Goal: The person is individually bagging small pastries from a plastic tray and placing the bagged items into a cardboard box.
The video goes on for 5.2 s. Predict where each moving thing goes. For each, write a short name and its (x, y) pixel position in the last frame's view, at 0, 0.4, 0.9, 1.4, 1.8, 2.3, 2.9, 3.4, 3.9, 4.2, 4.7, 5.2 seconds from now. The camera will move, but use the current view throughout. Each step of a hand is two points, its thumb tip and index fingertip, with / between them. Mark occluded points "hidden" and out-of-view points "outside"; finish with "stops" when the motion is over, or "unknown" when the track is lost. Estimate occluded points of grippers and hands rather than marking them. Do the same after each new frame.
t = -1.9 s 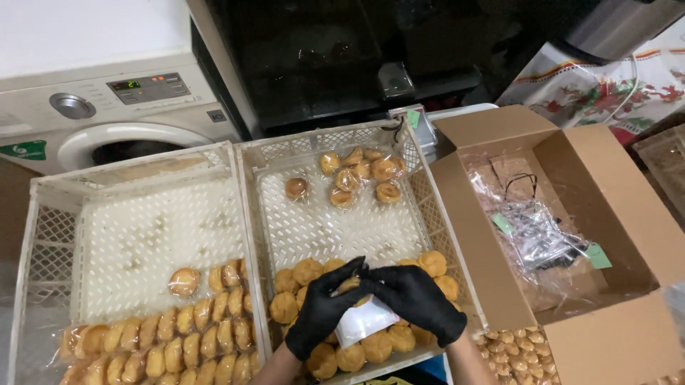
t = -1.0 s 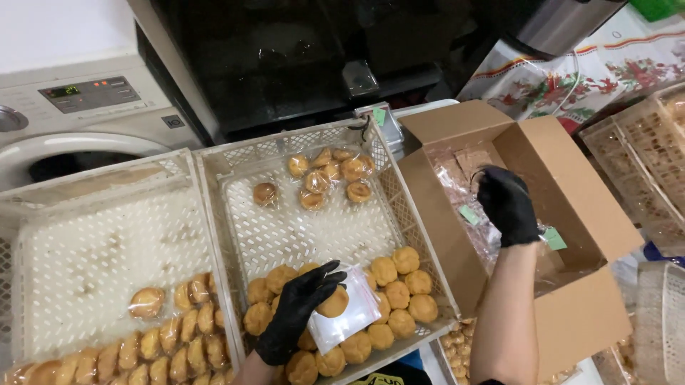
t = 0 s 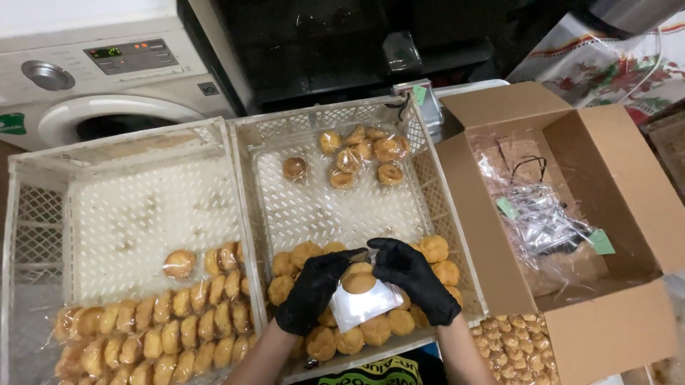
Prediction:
round golden pastry: (359, 279) (363, 305) (373, 154) stops
round golden pastry: (433, 249) (433, 249) hidden hidden hidden (422, 239) (383, 253) (380, 258) (392, 252) (378, 259) (377, 267) (365, 280)
small clear plastic bag: (359, 275) (363, 301) (373, 154) stops
left hand: (348, 268)/(355, 251) (359, 295)/(366, 276) (367, 283)/(354, 266) (359, 272)/(367, 262) (358, 270)/(364, 263) (353, 263)/(358, 255) (359, 266)/(367, 253) (358, 265)/(366, 250) (355, 267)/(357, 252) (357, 270)/(363, 254) (372, 282)/(368, 254) (377, 288)/(373, 261)
right hand: (372, 273)/(371, 246) (385, 281)/(377, 284) (402, 226)/(393, 224) (398, 234)/(397, 222) (402, 239)/(402, 223) (426, 246)/(430, 215) (384, 257)/(395, 240) (387, 255)/(394, 249) (391, 256)/(406, 245) (379, 268)/(384, 241) (381, 273)/(383, 252) (382, 280)/(375, 272)

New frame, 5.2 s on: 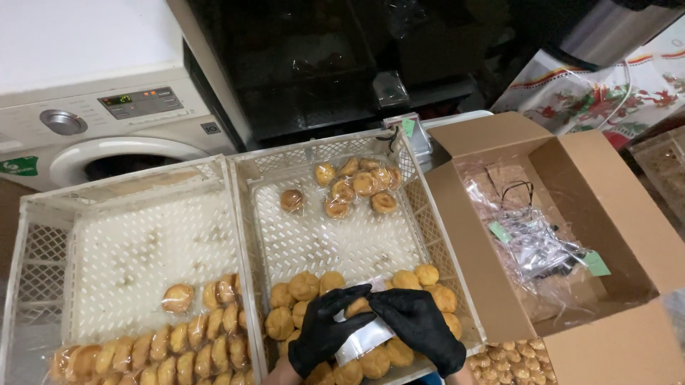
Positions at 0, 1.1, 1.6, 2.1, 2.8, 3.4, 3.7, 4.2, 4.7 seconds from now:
round golden pastry: (360, 308) (360, 316) (348, 312) (349, 308) (368, 337) (315, 183) stops
round golden pastry: (406, 282) (406, 282) (406, 282) (406, 282) (406, 282) (403, 286) (405, 285) (382, 321) (398, 271)
small clear plastic bag: (361, 314) (362, 313) (350, 310) (351, 305) (368, 330) (315, 183) stops
left hand: (372, 316)/(368, 288) (364, 303)/(369, 276) (349, 297)/(358, 272) (336, 290)/(353, 278) (364, 321)/(368, 296) (353, 299)/(351, 297) (355, 298)/(364, 290) (347, 295)/(358, 280) (347, 289)/(350, 274)
right hand: (377, 308)/(369, 299) (424, 273)/(423, 257) (537, 220)/(544, 211) (362, 308)/(372, 297) (395, 328)/(391, 339) (401, 275)/(400, 259) (402, 298)/(404, 275) (385, 323)/(372, 302) (400, 277)/(401, 253)

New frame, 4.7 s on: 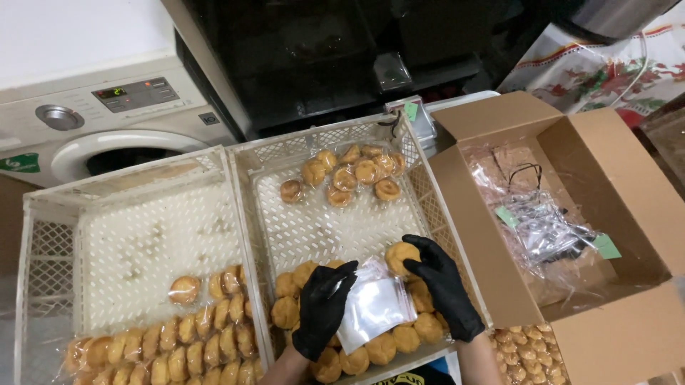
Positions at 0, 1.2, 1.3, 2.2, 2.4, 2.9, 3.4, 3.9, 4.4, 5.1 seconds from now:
round golden pastry: (402, 258) (381, 260) (374, 264) (366, 301) (366, 297) (357, 295) (364, 310) (357, 296) (354, 293) (368, 322)
small clear plastic bag: (371, 299) (368, 303) (367, 302) (368, 304) (367, 301) (359, 298) (365, 307) (358, 294) (355, 291) (368, 316)
left hand: (351, 277)/(354, 262) (364, 285)/(357, 263) (367, 287)/(359, 265) (378, 304)/(373, 277) (375, 297)/(371, 272) (367, 285)/(364, 259) (374, 294)/(377, 271) (358, 280)/(361, 257) (345, 277)/(357, 262) (358, 306)/(367, 291)
right hand: (404, 264)/(405, 239) (384, 271)/(387, 253) (377, 273)/(382, 257) (382, 297)/(369, 290) (381, 290)/(372, 281) (373, 280)/(366, 275) (380, 275)/(383, 267) (538, 218)/(536, 204) (425, 262)/(412, 268) (387, 298)/(376, 296)

